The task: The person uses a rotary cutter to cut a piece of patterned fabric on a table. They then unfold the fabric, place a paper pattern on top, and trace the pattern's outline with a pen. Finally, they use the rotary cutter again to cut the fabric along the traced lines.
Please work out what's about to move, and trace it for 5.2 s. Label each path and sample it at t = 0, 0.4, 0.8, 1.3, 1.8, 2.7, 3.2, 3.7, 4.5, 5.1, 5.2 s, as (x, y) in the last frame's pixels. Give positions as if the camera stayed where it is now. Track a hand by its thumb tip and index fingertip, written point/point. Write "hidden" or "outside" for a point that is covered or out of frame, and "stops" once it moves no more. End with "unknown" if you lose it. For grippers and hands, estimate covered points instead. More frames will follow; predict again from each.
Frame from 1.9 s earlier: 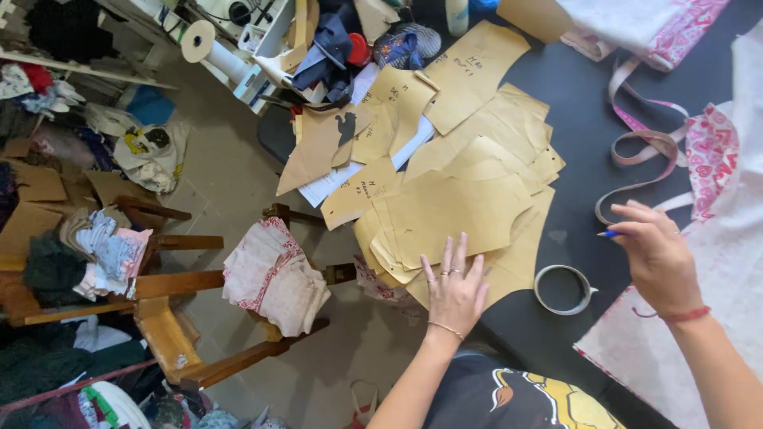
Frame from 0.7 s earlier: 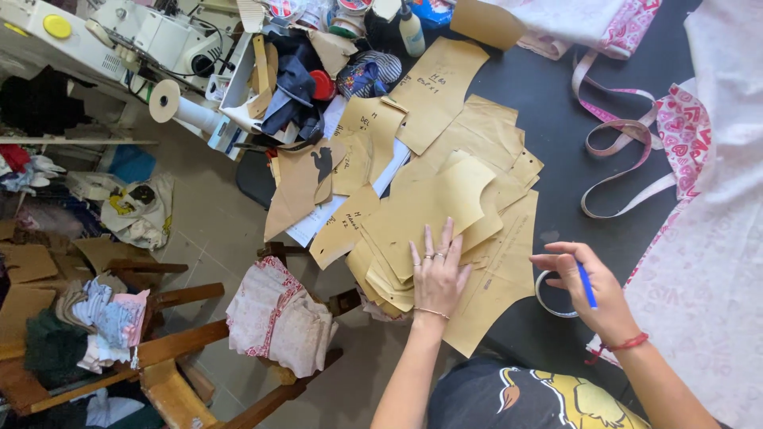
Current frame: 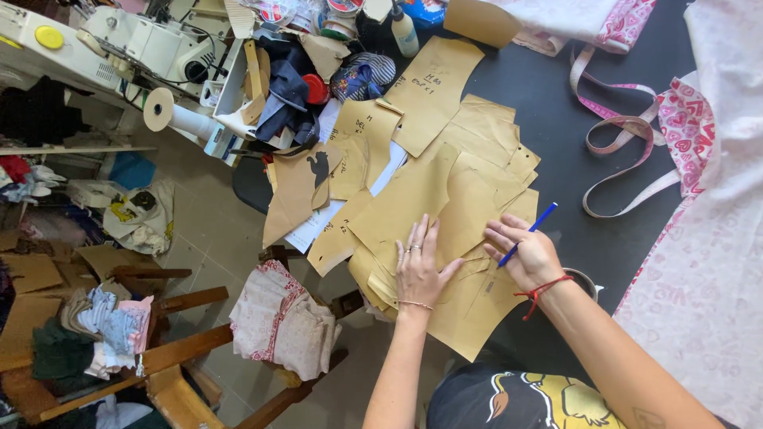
blue pen: (528, 235) (532, 233) (514, 227) (502, 234) (506, 217) (490, 201) (519, 226) (491, 216) (498, 224) (503, 228) (512, 230)
long tapered brown paper pattern: hidden hidden hidden hidden hidden hidden hidden (462, 185) (407, 175) (413, 158) (438, 159)
stack of brown paper patterns: (420, 210) (429, 207) (442, 205) (442, 198) (439, 196) (417, 199) (408, 184) (425, 189) (362, 172) (369, 166) (404, 181)
left hand: (464, 261)/(438, 220) (415, 246)/(414, 216) (455, 248)/(432, 215) (444, 236)/(430, 212) (454, 238)/(427, 222) (403, 221)/(409, 204) (402, 233)/(414, 212) (453, 263)/(434, 217) (380, 222)/(372, 198) (394, 208)/(388, 205) (423, 218)/(421, 216)
right hand: (500, 227)/(503, 218) (506, 224)/(508, 210) (487, 225)/(481, 199) (475, 237)/(489, 197) (474, 212)/(479, 200) (464, 205)/(462, 205) (493, 226)/(502, 204) (475, 224)/(480, 192) (487, 240)/(469, 222) (490, 241)/(476, 227) (496, 240)/(482, 227)

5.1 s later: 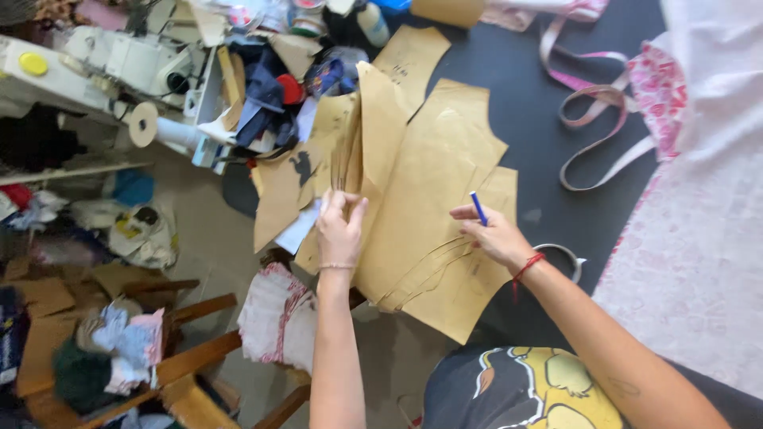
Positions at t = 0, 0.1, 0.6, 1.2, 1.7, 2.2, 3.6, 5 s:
blue pen: (479, 210) (487, 212) outside outside outside outside outside outside
long tapered brown paper pattern: (379, 149) (399, 149) (635, 185) outside (762, 317) (756, 320) outside outside
stack of brown paper patterns: (346, 161) (380, 173) (401, 199) stops
left hand: (366, 201)/(360, 198) (393, 208)/(391, 205) (643, 253)/(619, 215) (647, 301)/(633, 293) (626, 296)/(616, 291) (631, 298)/(625, 287) (710, 338)/(700, 264) (676, 312)/(680, 312)
right hand: (467, 224)/(454, 211) (472, 223)/(458, 211) outside outside outside outside (760, 258)/(754, 249) outside

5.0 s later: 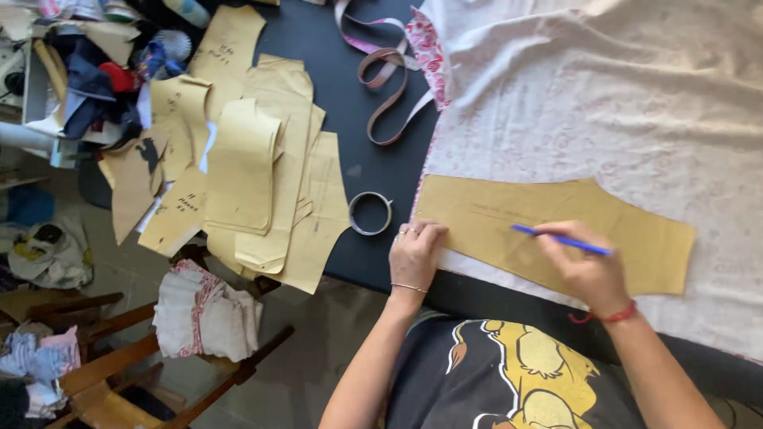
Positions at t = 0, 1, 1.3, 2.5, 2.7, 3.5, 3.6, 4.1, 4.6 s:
blue pen: (561, 240) (668, 311) (685, 299) (606, 187) (741, 258) outside outside outside outside
pink and white measuring tape: (385, 62) (385, 62) (385, 62) (389, 167) (424, 177) (494, 183) (498, 180) (507, 174) (521, 170)
left hand: (441, 231)/(444, 230) (415, 242)/(428, 232) (416, 201)/(426, 196) (424, 235)/(433, 238) (506, 239)/(508, 245) (580, 253)/(595, 260) (586, 261)/(608, 264) (683, 278)/(694, 264) (702, 293)/(692, 275)
right hand: (543, 237)/(538, 232) (645, 314)/(636, 308) (663, 290)/(650, 280) (561, 178)/(595, 194) (671, 242)/(707, 262) (725, 297)/(749, 294) (724, 302)/(744, 300) (744, 290)/(761, 302) outside

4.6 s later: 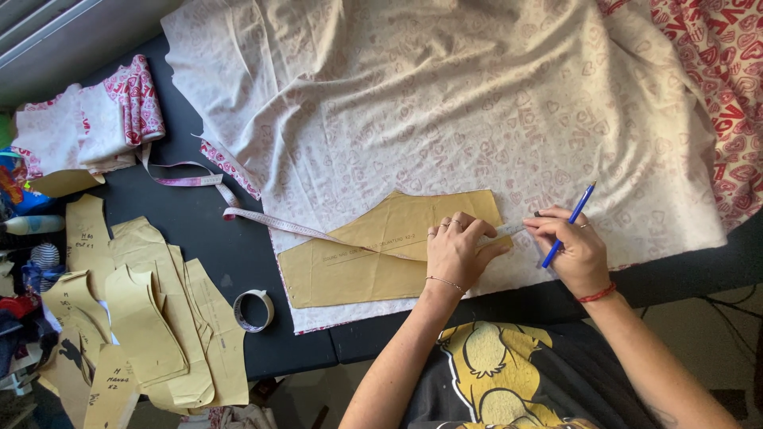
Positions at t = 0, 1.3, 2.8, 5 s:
blue pen: (569, 225) (573, 246) (571, 221) (604, 206)
long tapered brown paper pattern: (391, 247) (391, 247) (411, 242) outside
pink and white measuring tape: (304, 231) (300, 230) (200, 238) (200, 238)
left hand: (503, 248)/(490, 237) (501, 240)/(528, 219) (534, 245)/(520, 197) (481, 424)/(491, 403)
right hand: (529, 225)/(535, 236) (554, 230)/(560, 236) (565, 214)/(563, 198) outside

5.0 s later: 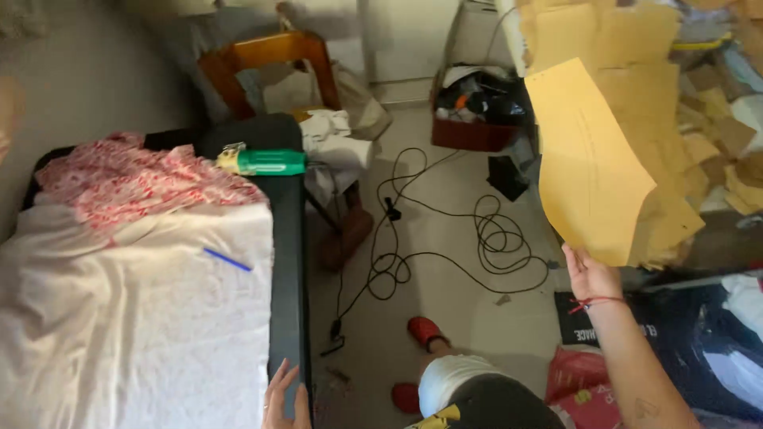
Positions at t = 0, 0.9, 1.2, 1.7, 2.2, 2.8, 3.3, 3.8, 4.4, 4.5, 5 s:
green electric rotary cutter: (262, 161) (262, 161) (262, 161) (249, 158) (323, 228) (289, 265) (269, 272) (226, 287) (205, 257) (199, 256) (180, 283)
left hand: (301, 380)/(300, 366) (365, 337)/(357, 317) (299, 346)/(299, 327) (260, 405)/(258, 388) (258, 315)/(243, 309) (271, 312)/(252, 302) (263, 315)/(254, 308) (258, 319)/(252, 315) (216, 352)/(208, 345) (203, 367)/(196, 362) (203, 371)/(194, 367)
right hand: (580, 249)/(591, 236) (449, 257)/(446, 256) (318, 242)/(310, 232) (271, 175)/(267, 153) (326, 237)/(325, 236) (282, 286)/(289, 268) (262, 291)/(269, 275) (222, 307)/(230, 297) (222, 254)/(209, 253) (214, 252)/(199, 256) (193, 274)/(183, 286)

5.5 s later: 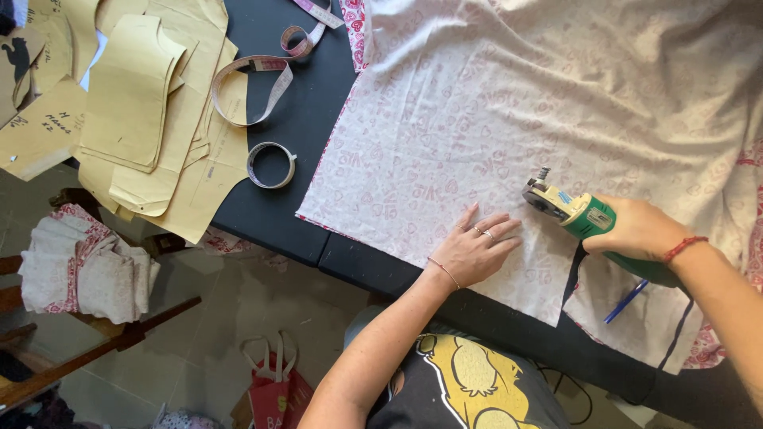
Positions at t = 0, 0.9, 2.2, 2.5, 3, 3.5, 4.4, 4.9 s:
green electric rotary cutter: (582, 214) (529, 185) (467, 152) (436, 147) (378, 134) (342, 122) (647, 368) (616, 334)
left hand: (506, 246)/(518, 243) (503, 242)/(511, 241) (307, 205)/(311, 204) (305, 204)/(309, 204) (299, 204)/(302, 204) (298, 206)/(302, 201) (510, 340)/(524, 331) (527, 348)/(544, 336)
right hand: (587, 249)/(584, 225) (521, 209)/(535, 202) (478, 180)/(467, 157) (447, 175)/(446, 160) (388, 163)/(393, 149) (345, 153)/(353, 130) (659, 404)/(641, 351) (628, 371)/(614, 331)

